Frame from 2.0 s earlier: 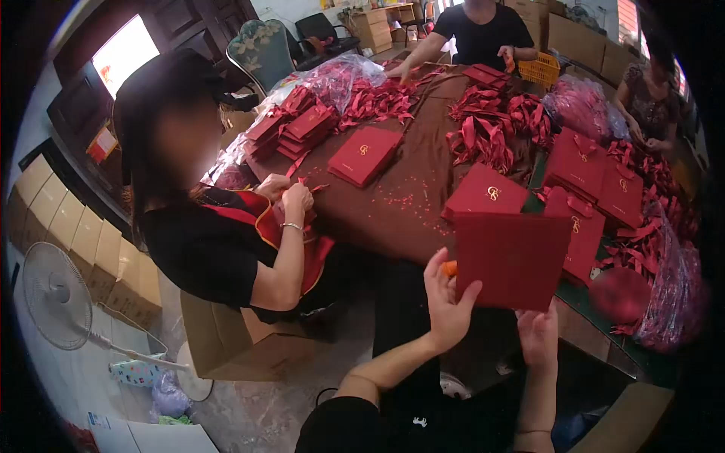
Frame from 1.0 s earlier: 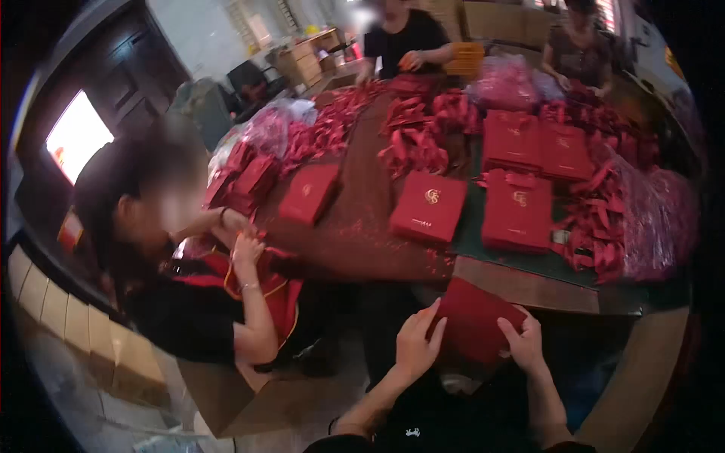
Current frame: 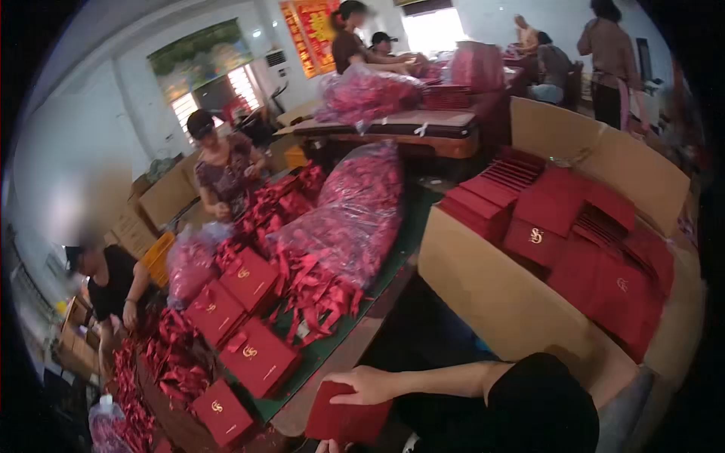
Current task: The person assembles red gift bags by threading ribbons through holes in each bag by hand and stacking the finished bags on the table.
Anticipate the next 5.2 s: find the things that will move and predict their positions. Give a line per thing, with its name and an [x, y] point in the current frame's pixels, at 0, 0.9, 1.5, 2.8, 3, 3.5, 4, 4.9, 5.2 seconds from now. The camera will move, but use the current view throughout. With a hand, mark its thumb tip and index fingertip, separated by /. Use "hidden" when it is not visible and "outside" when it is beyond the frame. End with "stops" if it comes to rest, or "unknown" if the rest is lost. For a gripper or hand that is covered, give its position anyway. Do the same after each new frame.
red paper gift bag with gold logo: [347, 414] [355, 410] [360, 400] [317, 398] [318, 399] [320, 400] [319, 401] [306, 396] [307, 397]
red satin ribbon: hidden hidden hidden [338, 329] [324, 331] [314, 344] [304, 358] [320, 391] [323, 396]
left hand: [329, 426]/[320, 420] [328, 401]/[328, 394] [333, 405]/[337, 397] [304, 418]/[296, 404] [303, 417]/[296, 404] [306, 418]/[298, 406] [306, 417]/[296, 405] [312, 420]/[295, 408] [311, 421]/[292, 410]
right hand: [334, 401]/[323, 382] [351, 387]/[338, 384] [341, 317]/[340, 315] [325, 319]/[325, 320] [324, 319]/[323, 316] [338, 364]/[327, 359] [317, 374]/[316, 370] [305, 419]/[302, 416] [302, 420]/[303, 418]

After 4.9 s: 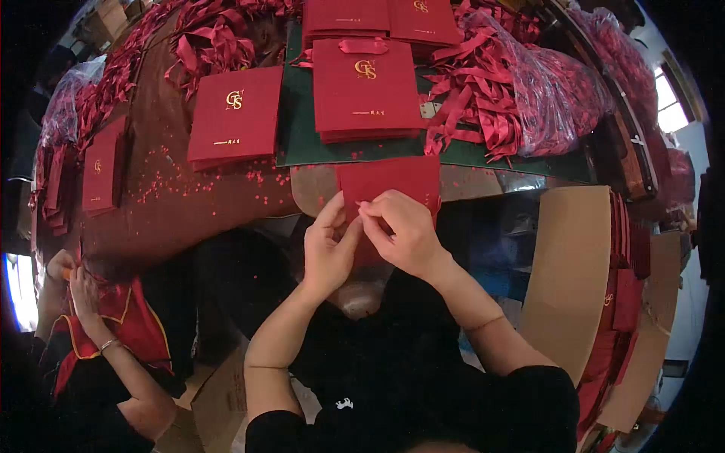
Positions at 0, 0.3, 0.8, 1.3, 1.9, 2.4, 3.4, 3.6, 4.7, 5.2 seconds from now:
red paper gift bag with gold logo: [389, 187] [389, 188] [391, 191] [391, 209] [390, 209] [384, 209] [391, 191] stops
red satin ribbon: [434, 206] [433, 216] [443, 191] [392, 177] [365, 181] [331, 181] [421, 183] [414, 176] [411, 187] [412, 191]
left hand: [362, 221]/[355, 187] [358, 220]/[351, 186] [354, 219]/[351, 178] [345, 187]/[354, 170] [323, 181]/[328, 172] [295, 202]/[301, 174] [363, 216]/[361, 178] [352, 215]/[356, 186] [363, 234]/[362, 221] [362, 232]/[361, 226]
right hand: [366, 216]/[371, 211] [361, 215]/[368, 215] [369, 188]/[376, 181] [371, 179]/[376, 175] [367, 192]/[376, 185] [364, 191]/[371, 183] [407, 237]/[397, 232] [389, 197]/[379, 196] [381, 220]/[383, 218] [380, 226]/[385, 221]

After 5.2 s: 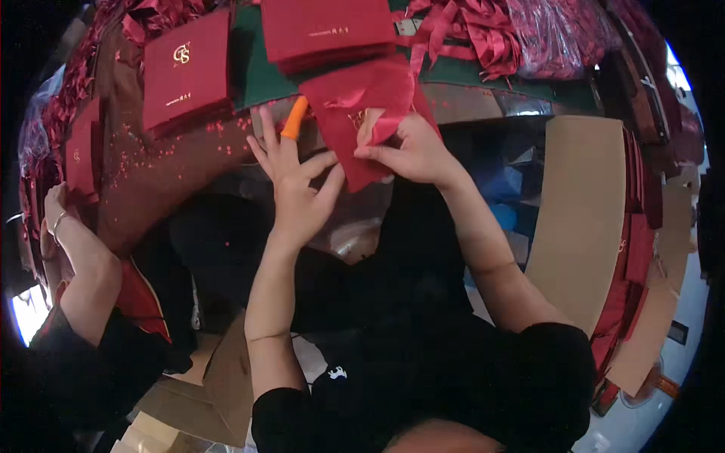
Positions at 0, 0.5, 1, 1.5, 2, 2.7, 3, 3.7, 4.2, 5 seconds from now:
red paper gift bag with gold logo: [366, 119] [367, 122] [367, 121] [369, 113] [370, 113] [364, 117] [367, 116] [367, 109] [370, 138] [374, 129]
red satin ribbon: [391, 113] [395, 108] [397, 98] [383, 94] [388, 90] [354, 97] [357, 98] [313, 129] [280, 143] hidden
red satin ribbon: hidden hidden hidden hidden hidden hidden [435, 32] [435, 32] [435, 32] [431, 46]
left hand: [338, 167]/[336, 161] [335, 162]/[336, 154] [337, 166]/[338, 157] [335, 164]/[334, 158] [339, 165]/[340, 158] [282, 163]/[274, 165] [293, 157]/[297, 145] [234, 162]/[232, 156] [232, 157]/[213, 137] [340, 157]/[338, 130]
right hand: [356, 157]/[362, 151] [355, 163]/[359, 155] [355, 158]/[362, 151] [349, 157]/[359, 153] [354, 154]/[361, 152] [410, 88]/[377, 85] [427, 69]/[384, 77] [374, 180]/[362, 126] [374, 106]/[387, 87] [436, 57]/[435, 58]

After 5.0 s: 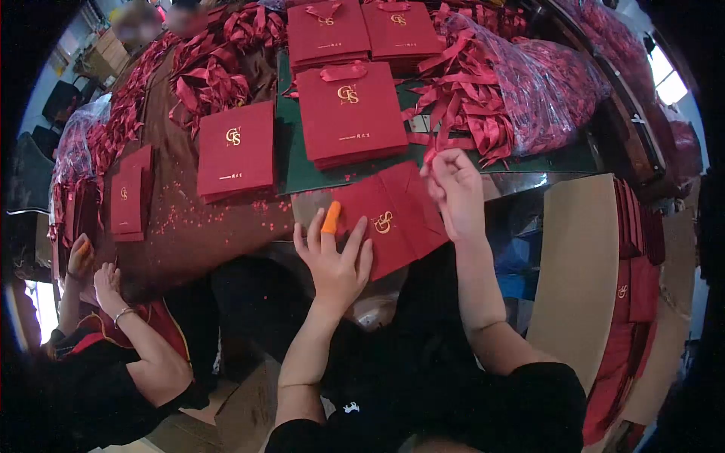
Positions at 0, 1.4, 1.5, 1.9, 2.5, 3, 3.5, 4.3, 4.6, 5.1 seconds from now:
red satin ribbon: [435, 145] [402, 178] [402, 177] [408, 175] [405, 183] [397, 175] [386, 176] [401, 167] [396, 172] [396, 163]
left hand: [363, 241]/[362, 220] [341, 232]/[338, 213] [341, 233]/[339, 214] [345, 230]/[342, 215] [348, 232]/[348, 218] [342, 229]/[342, 217] [343, 228]/[345, 216] [345, 217]/[348, 212] [339, 219]/[340, 215] [330, 220]/[331, 213]
right hand: [436, 159]/[436, 159] [370, 212]/[371, 207] [367, 213]/[370, 210] [367, 212]/[365, 205] [361, 212]/[364, 210] [358, 213]/[361, 211] [353, 210]/[358, 210] [376, 178]/[368, 167] [398, 159]/[381, 154] [376, 177]/[365, 178]

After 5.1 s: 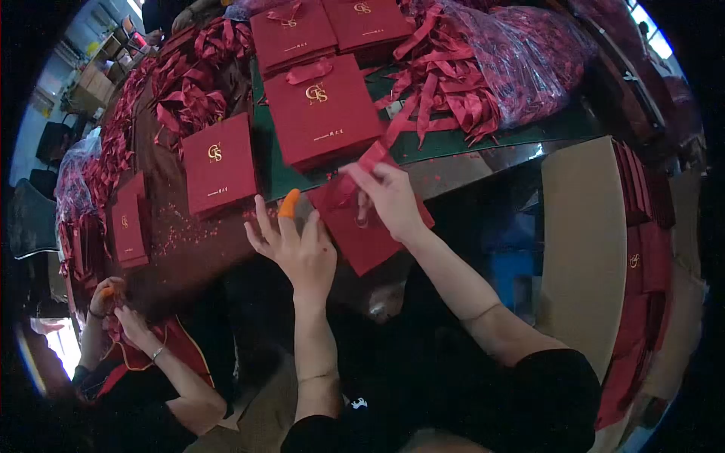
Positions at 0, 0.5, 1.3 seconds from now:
red satin ribbon: [375, 154] [366, 166] [358, 175]
left hand: [315, 221]/[314, 214] [320, 219]/[321, 209] [290, 226]/[287, 222]
right hand: [353, 172]/[343, 174] [333, 207]/[335, 201] [353, 171]/[346, 174]

